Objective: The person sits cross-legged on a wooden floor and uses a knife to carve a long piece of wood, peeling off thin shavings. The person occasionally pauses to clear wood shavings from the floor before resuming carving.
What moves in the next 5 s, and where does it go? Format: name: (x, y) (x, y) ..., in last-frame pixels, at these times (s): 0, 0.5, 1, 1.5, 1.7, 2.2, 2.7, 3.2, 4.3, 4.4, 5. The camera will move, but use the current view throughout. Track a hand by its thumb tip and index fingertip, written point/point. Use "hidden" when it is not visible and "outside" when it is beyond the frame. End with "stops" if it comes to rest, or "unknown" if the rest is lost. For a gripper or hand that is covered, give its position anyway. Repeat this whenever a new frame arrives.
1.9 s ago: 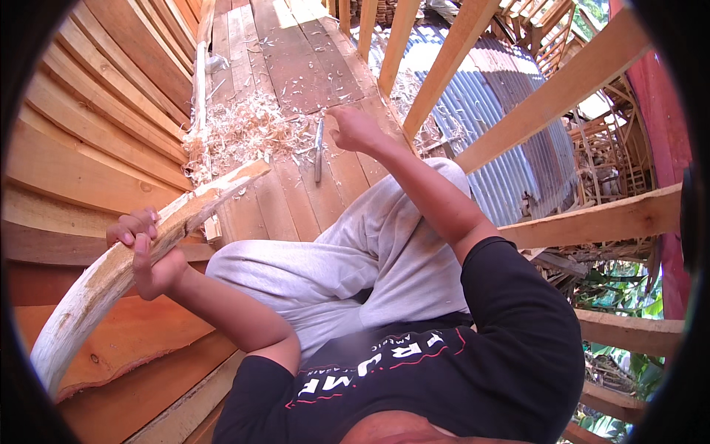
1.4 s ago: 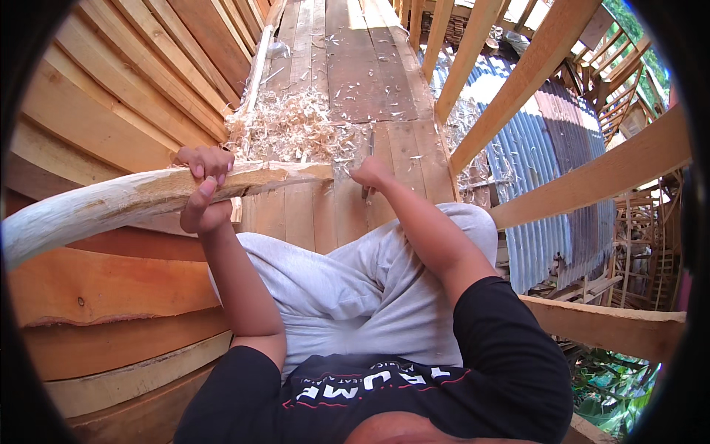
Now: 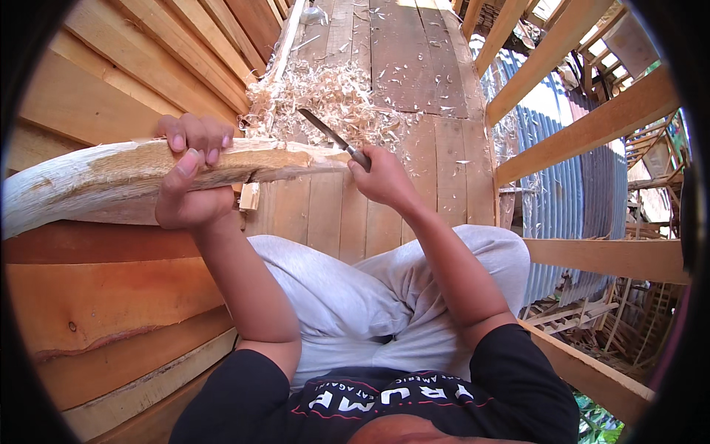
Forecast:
long carved wooden pole: (155, 166) (166, 152) (161, 158) (167, 153) (167, 146) (156, 145) (148, 180) (144, 203) (153, 202) (154, 202) (148, 208)
carving knife: (338, 141) (339, 156) (336, 146) (322, 142) (316, 141) (308, 149) (345, 127) (396, 134) (382, 97) (364, 98) (331, 71)
pile of wood shavings: (316, 102) (316, 102) (316, 102) (316, 102) (316, 102) (316, 102) (316, 102) (316, 102) (302, 109) (298, 110) (270, 119)
left hand: (185, 168)/(173, 148) (181, 161)/(183, 112) (183, 161)/(180, 130) (192, 154)/(190, 123) (183, 139)/(182, 113) (173, 123)/(182, 119) (166, 160)/(168, 148) (111, 207)/(113, 192) (105, 223)/(107, 208) stops
right hand: (351, 164)/(357, 163) (354, 152)/(360, 181) (356, 147)/(358, 170) (353, 152)/(357, 167) (347, 149)/(348, 172) (341, 146)/(343, 173) (383, 123)/(379, 154) (367, 163)/(397, 150) (372, 124)/(380, 115) (355, 127)/(360, 116) (359, 81)/(347, 70)

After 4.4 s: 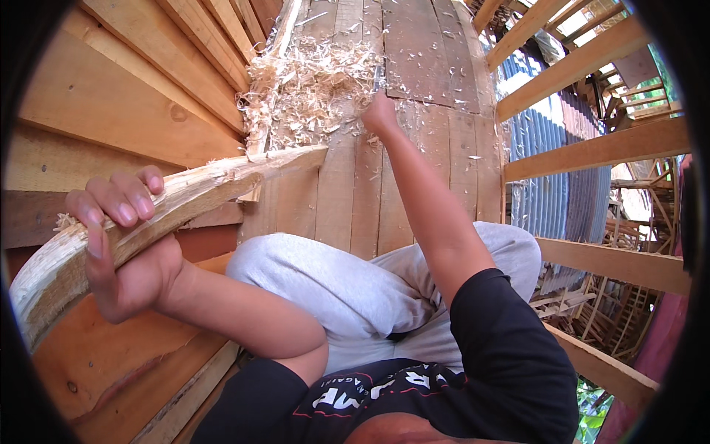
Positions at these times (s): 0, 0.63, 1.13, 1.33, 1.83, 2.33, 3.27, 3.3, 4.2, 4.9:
long carved wooden pole: (161, 209) (153, 218) (159, 207) (164, 203) (183, 176) (194, 165) (154, 179) (154, 182) (111, 195) (112, 181)
carving knife: (379, 82) (360, 51) (397, 107) (387, 89) (420, 64) (420, 51) (396, 124) (406, 122) (398, 174) (398, 174)
pile of wood shavings: (308, 89) (290, 98) (295, 92) stops
left hand: (92, 244)/(93, 220) (93, 243)/(90, 216) (93, 236)/(93, 211) (96, 235)/(94, 210) (108, 209)/(107, 186) (110, 209)/(105, 182) (110, 174)/(115, 162) (109, 177)/(113, 165) (134, 161)/(144, 141) (151, 150)/(154, 127)
right hand: (368, 111)/(374, 101) (391, 65)/(380, 52) (388, 129)/(404, 109) (388, 112)/(395, 89) (437, 89)/(432, 83) (441, 67)/(433, 59) (404, 140)/(416, 119) (404, 140)/(418, 120) (393, 140)/(394, 118) unknown

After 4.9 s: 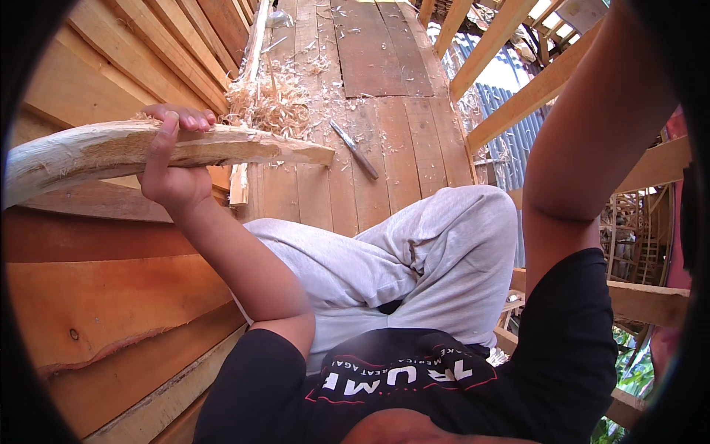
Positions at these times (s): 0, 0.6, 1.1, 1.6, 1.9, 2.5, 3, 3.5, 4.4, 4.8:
long carved wooden pole: (139, 147) (142, 147) (141, 143) (147, 144) (174, 150) (180, 148) (179, 154) (173, 167) stops
carving knife: (353, 149) (353, 149) (353, 149) (353, 149) (353, 149) (347, 154) (339, 154) (363, 138) (370, 129) (382, 115)
left hand: (167, 126)/(168, 115) (164, 124)/(169, 115) (171, 122)/(174, 114) (166, 125)/(171, 114) (161, 135)/(163, 123) (163, 139)/(164, 126) (158, 138)/(159, 126) (131, 167)/(133, 150) (134, 163)/(135, 150) (127, 173)/(130, 156)

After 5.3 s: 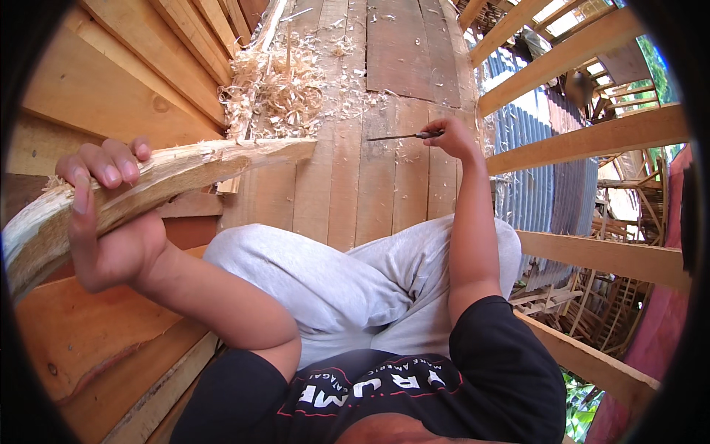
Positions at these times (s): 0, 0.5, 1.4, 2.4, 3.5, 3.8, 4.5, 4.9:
long carved wooden pole: (142, 184) (140, 183) (140, 182) (130, 188) (132, 188) (123, 182) (99, 166) (146, 117)
carving knife: (407, 137) (434, 163) (404, 166) (404, 122) (352, 113) (419, 129) (376, 137) (365, 122)
left hand: (77, 205)/(80, 174) (75, 204)/(79, 179) (74, 200)/(78, 176) (83, 194)/(83, 169) (85, 192)/(86, 167) unknown
right hand: (427, 147)/(424, 136) (437, 169)/(433, 159) (425, 160)/(422, 149) (395, 150)/(401, 139) (356, 146)/(365, 123) (391, 142)/(402, 130) (370, 128)/(363, 138) (365, 121)/(356, 145)

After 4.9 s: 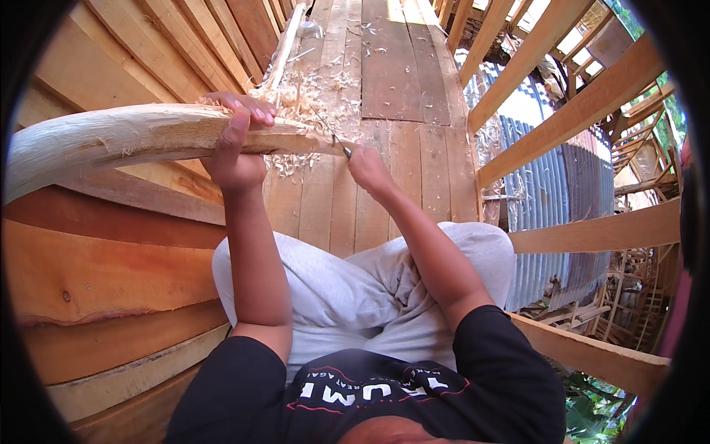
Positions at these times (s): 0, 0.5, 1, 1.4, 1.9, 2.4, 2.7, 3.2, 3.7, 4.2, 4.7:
long carved wooden pole: (177, 130) (199, 133) (154, 139) (183, 82) (182, 67) (168, 92) (156, 109) (176, 108) (177, 115) (188, 118) (199, 112)
carving knife: (336, 139) (321, 139) (314, 139) (351, 137) (324, 125) (305, 116) (301, 135) (339, 142) (322, 136) (289, 124) (335, 136)
left hand: (237, 117)/(233, 108) (240, 114)/(235, 106) (205, 119)/(200, 115) (274, 87)/(261, 80) (253, 71)/(243, 67) (244, 82)/(237, 80) (199, 92)/(193, 90) (219, 101)/(211, 91) (225, 116)/(213, 99) (230, 113)/(220, 97) (227, 112)/(215, 93)
right hand: (353, 144)/(350, 166) (341, 137)/(338, 155) (330, 142)/(331, 157) (358, 144)/(358, 156) (343, 137)/(341, 154) (334, 133)/(333, 150) (326, 141)/(328, 158) (341, 140)/(348, 160) (325, 140)/(338, 165) (314, 139)/(326, 165) (337, 141)/(343, 161)

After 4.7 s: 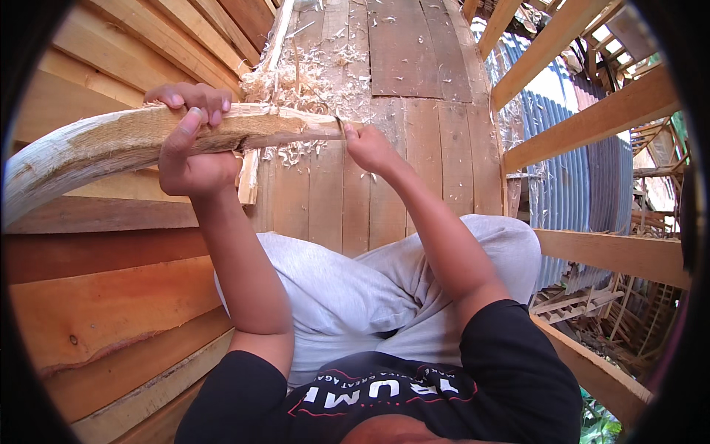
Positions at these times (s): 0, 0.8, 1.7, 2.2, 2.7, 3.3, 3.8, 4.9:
long carved wooden pole: (158, 135) (148, 155) (176, 146) (178, 146) (160, 159) stops
carving knife: (338, 122) (273, 132) (331, 127) (341, 127) (307, 128) (311, 117) (342, 126) (331, 128)
left hand: (189, 128)/(174, 106) (168, 138)/(156, 126) (171, 139)/(159, 123) (172, 141)/(160, 119) (171, 164)/(160, 137) (165, 169)/(157, 144) (184, 180)/(171, 150) (174, 178)/(162, 149)
right hand: (341, 128)/(350, 148) (305, 141)/(320, 164) (338, 135)/(348, 157) (348, 133)/(358, 155) (324, 138)/(339, 162) (330, 129)/(342, 153) (345, 129)/(360, 153) (337, 133)/(348, 151)

